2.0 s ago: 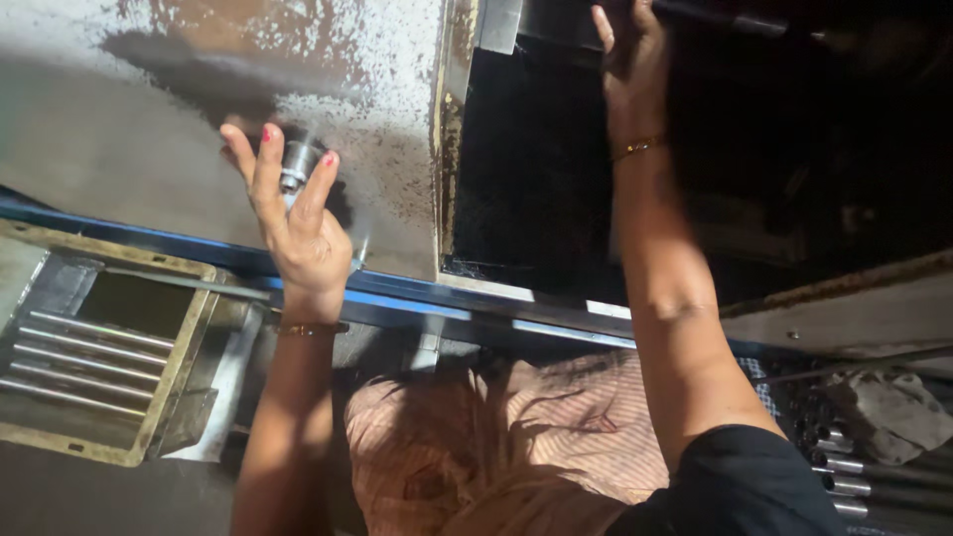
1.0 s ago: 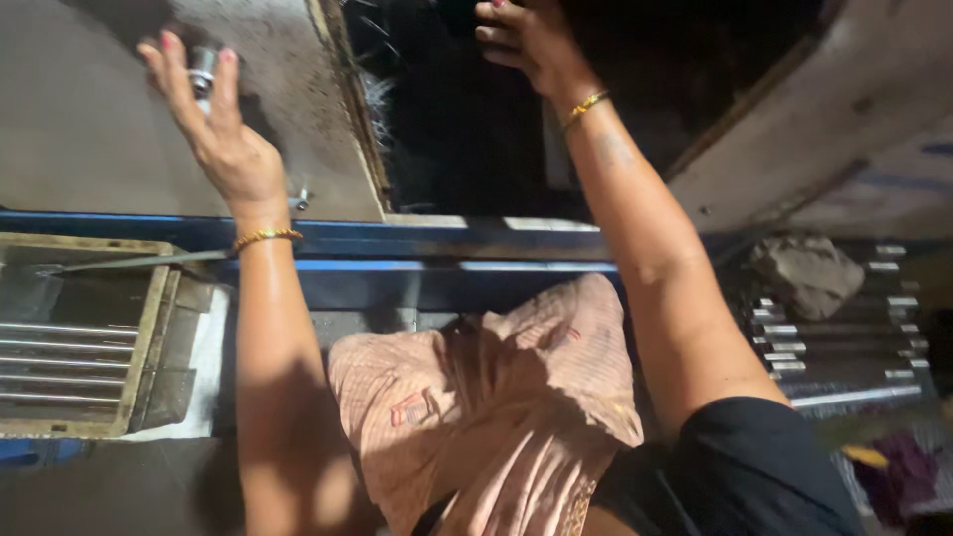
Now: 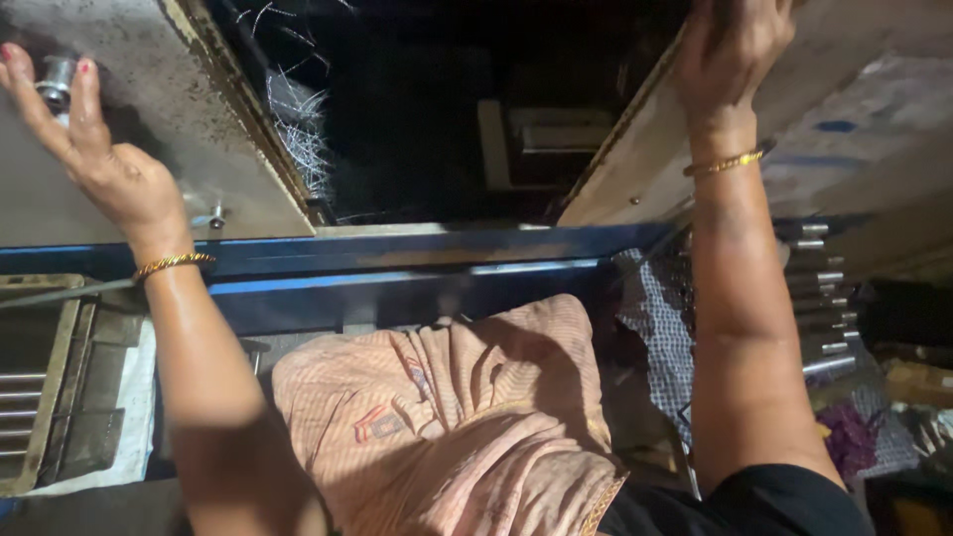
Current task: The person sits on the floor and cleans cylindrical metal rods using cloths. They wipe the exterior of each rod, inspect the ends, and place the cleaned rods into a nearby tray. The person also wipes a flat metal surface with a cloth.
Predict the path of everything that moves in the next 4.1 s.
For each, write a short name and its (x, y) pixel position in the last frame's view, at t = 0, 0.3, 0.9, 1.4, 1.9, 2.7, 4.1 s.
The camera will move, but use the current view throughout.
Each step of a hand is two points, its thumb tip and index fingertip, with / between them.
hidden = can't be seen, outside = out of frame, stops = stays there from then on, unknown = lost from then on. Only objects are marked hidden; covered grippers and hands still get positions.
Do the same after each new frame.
left hand: (98, 123)/(88, 52) (103, 145)/(83, 68) (108, 145)/(84, 63) (96, 126)/(90, 64) (100, 129)/(93, 64) (107, 142)/(97, 73) (116, 141)/(102, 68)
right hand: (711, 2)/outside outside outside outside outside outside outside

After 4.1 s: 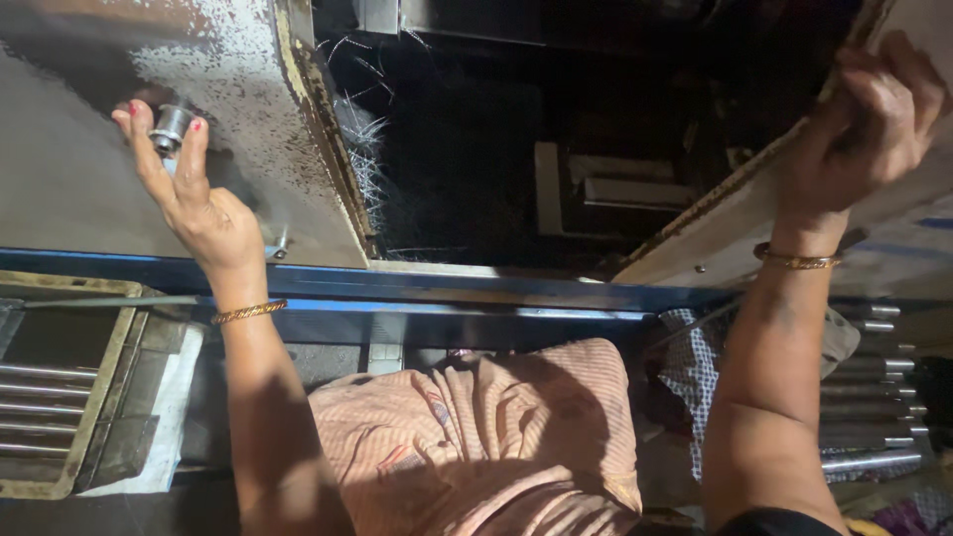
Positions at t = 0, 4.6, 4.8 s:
beige sliding machine door with metal handle: (134, 141) (469, 182) (477, 219)
left hand: (202, 181)/(204, 119) (592, 250)/(590, 217) (577, 319)/(567, 279)

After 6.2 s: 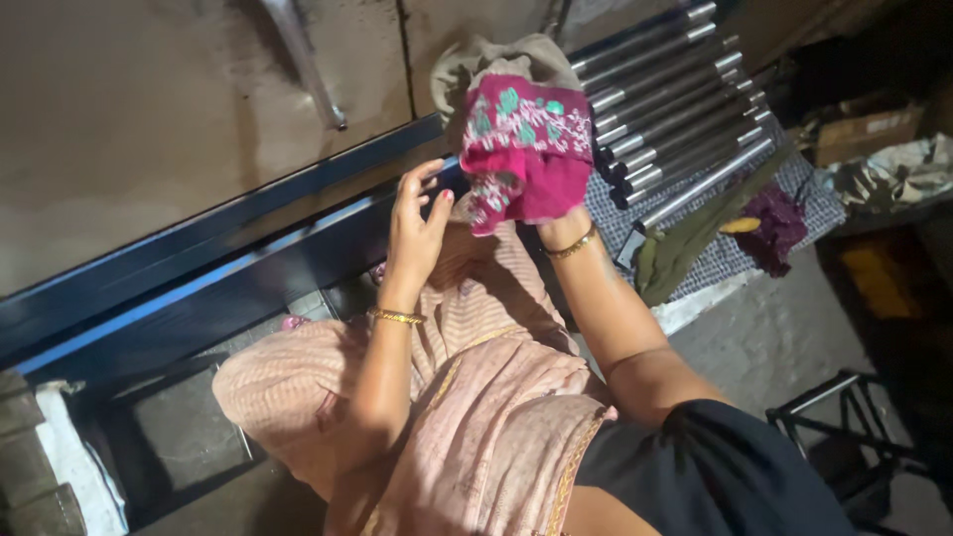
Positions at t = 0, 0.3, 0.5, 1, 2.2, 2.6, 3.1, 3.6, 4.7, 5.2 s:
grey and pink patterned rag: (518, 131) (487, 153) (480, 166) (425, 194) (483, 199) (373, 183) (340, 220) (234, 294) (137, 336) (98, 352)
shiny steel tube: (707, 182) (707, 182) (707, 182) (707, 182) (720, 184) (731, 176) (291, 162) (134, 348) (162, 404) (194, 361)
left hand: (447, 195)/(437, 166) (413, 190)/(401, 164) (411, 195)/(388, 153) (411, 197)/(433, 160) (482, 215)/(468, 178) (370, 185)/(355, 159) (357, 194)/(340, 177) (209, 245)/(203, 231) (124, 305)/(109, 292) (62, 331)/(94, 297)
right hand: (536, 119)/(510, 88) (516, 123)/(477, 96) (497, 157)/(455, 124) (412, 232)/(393, 172) (665, 199)/(669, 196) (677, 187)/(686, 191) (434, 224)/(436, 179) (337, 316)/(325, 283) (401, 329)/(372, 312) (409, 299)/(379, 262)

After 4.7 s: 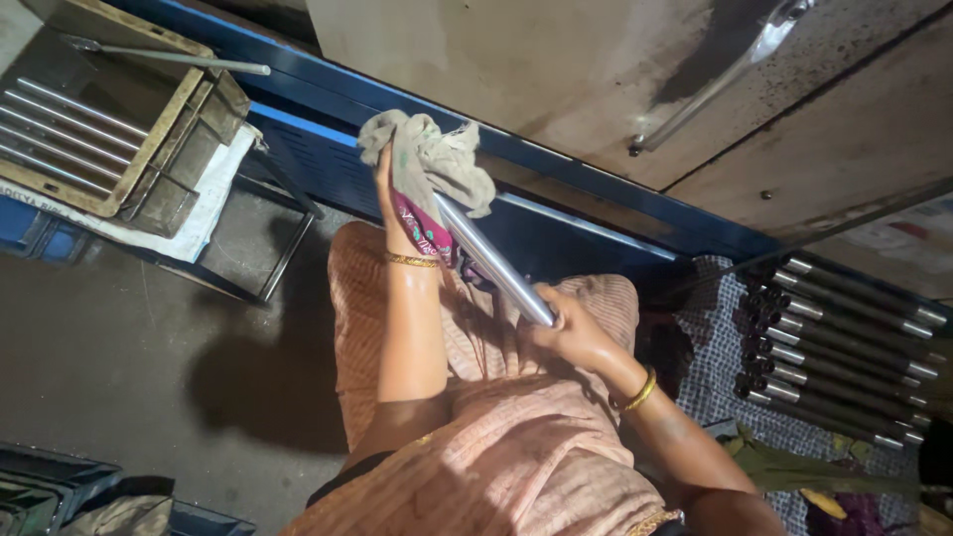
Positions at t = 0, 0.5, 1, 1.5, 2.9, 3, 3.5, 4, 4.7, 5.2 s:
grey and pink patterned rag: (427, 171) (369, 155) (512, 188) (578, 209) (524, 245) (508, 246) (559, 298) (533, 263) (613, 212) (472, 249)
shiny steel tube: (465, 234) (495, 227) (492, 205) (547, 139) (552, 231) (546, 230) (484, 243) (471, 210) (474, 157) (486, 173)
left hand: (408, 142)/(404, 126) (346, 120)/(374, 117) (463, 147)/(484, 135) (582, 191)/(584, 171) (466, 151)/(466, 180) (447, 150)/(447, 180) (353, 163)/(362, 191) (330, 127)/(346, 162) (354, 84)/(367, 123) (418, 92)/(426, 131)
right hand: (530, 332)/(520, 300) (560, 318)/(564, 273) (571, 272)/(536, 256) (674, 233)/(606, 194) (507, 233)/(521, 202) (507, 230)/(514, 205) (544, 304)/(533, 276) (568, 271)/(517, 246) (599, 255)/(587, 225) (478, 307)/(464, 290)

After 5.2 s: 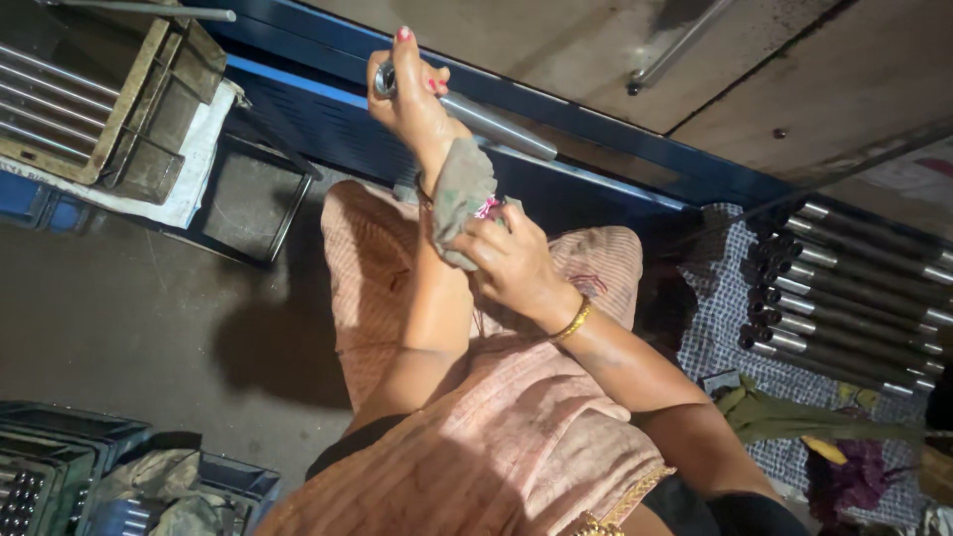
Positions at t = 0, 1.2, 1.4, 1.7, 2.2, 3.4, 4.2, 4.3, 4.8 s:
grey and pink patterned rag: (465, 201) (561, 183) (545, 217) (575, 262) (560, 257) (663, 181) (906, 401) (905, 416) (848, 386)
shiny steel tube: (466, 115) (482, 161) (454, 168) (445, 189) (470, 123) (563, 230) (521, 143) (526, 142) (532, 144)
left hand: (396, 29)/(409, 73) (379, 84)/(382, 112) (336, 92)/(341, 117) (300, 104)/(329, 121) (491, 98)/(485, 112) (586, 246)/(606, 213) (553, 167)/(537, 169) (557, 167)/(540, 170) (561, 161)/(546, 165)
right hand: (473, 261)/(457, 244) (533, 199)/(535, 156) (551, 224)/(551, 183) (558, 234)/(555, 215) (544, 239)/(537, 208) (652, 154)/(643, 131) (885, 402)/(944, 438) (877, 422)/(944, 468) (802, 374)/(859, 398)

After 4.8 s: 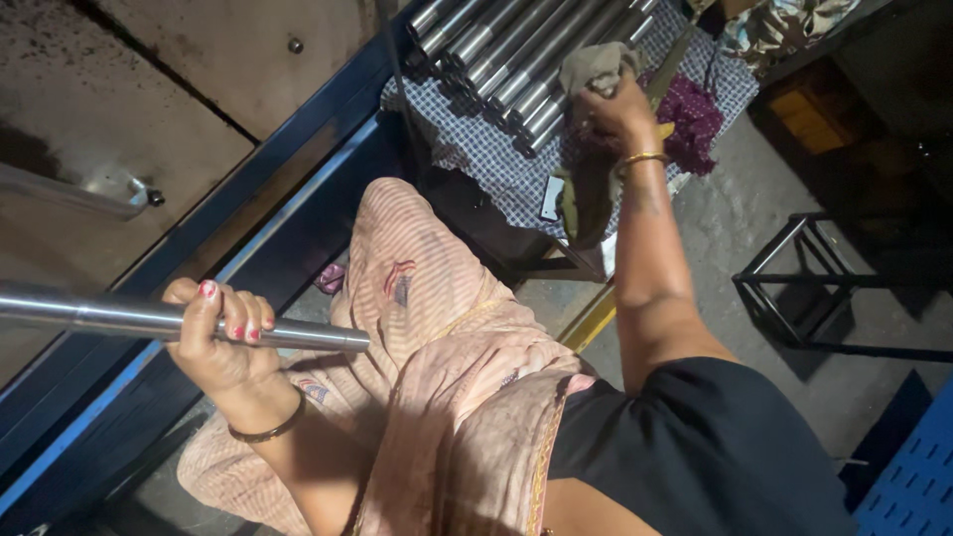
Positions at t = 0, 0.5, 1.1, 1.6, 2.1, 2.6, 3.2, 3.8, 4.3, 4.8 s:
shiny steel tube: (161, 320) (167, 330) (151, 339) (125, 357) (68, 450) (74, 495) (78, 520) (87, 535) (91, 533) (87, 518)
cleaning stick wrapped in green cloth: (599, 182) (632, 133) (662, 142) (289, 304) (211, 362) (152, 418) outside (262, 470) (299, 414) (301, 390)
left hand: (204, 286)/(200, 307) (169, 290)/(179, 304) (175, 295)/(179, 312) (155, 339)/(146, 286) (97, 416)/(128, 368) outside outside outside outside outside
right hand: (582, 90)/(629, 50) (633, 118)/(659, 103) (687, 46)/(681, 45) (434, 190)/(434, 177) (310, 316)/(277, 293) (395, 247)/(372, 224) (482, 150)/(456, 124) (539, 91)/(515, 64) (553, 88)/(529, 58) (571, 95)/(544, 67)

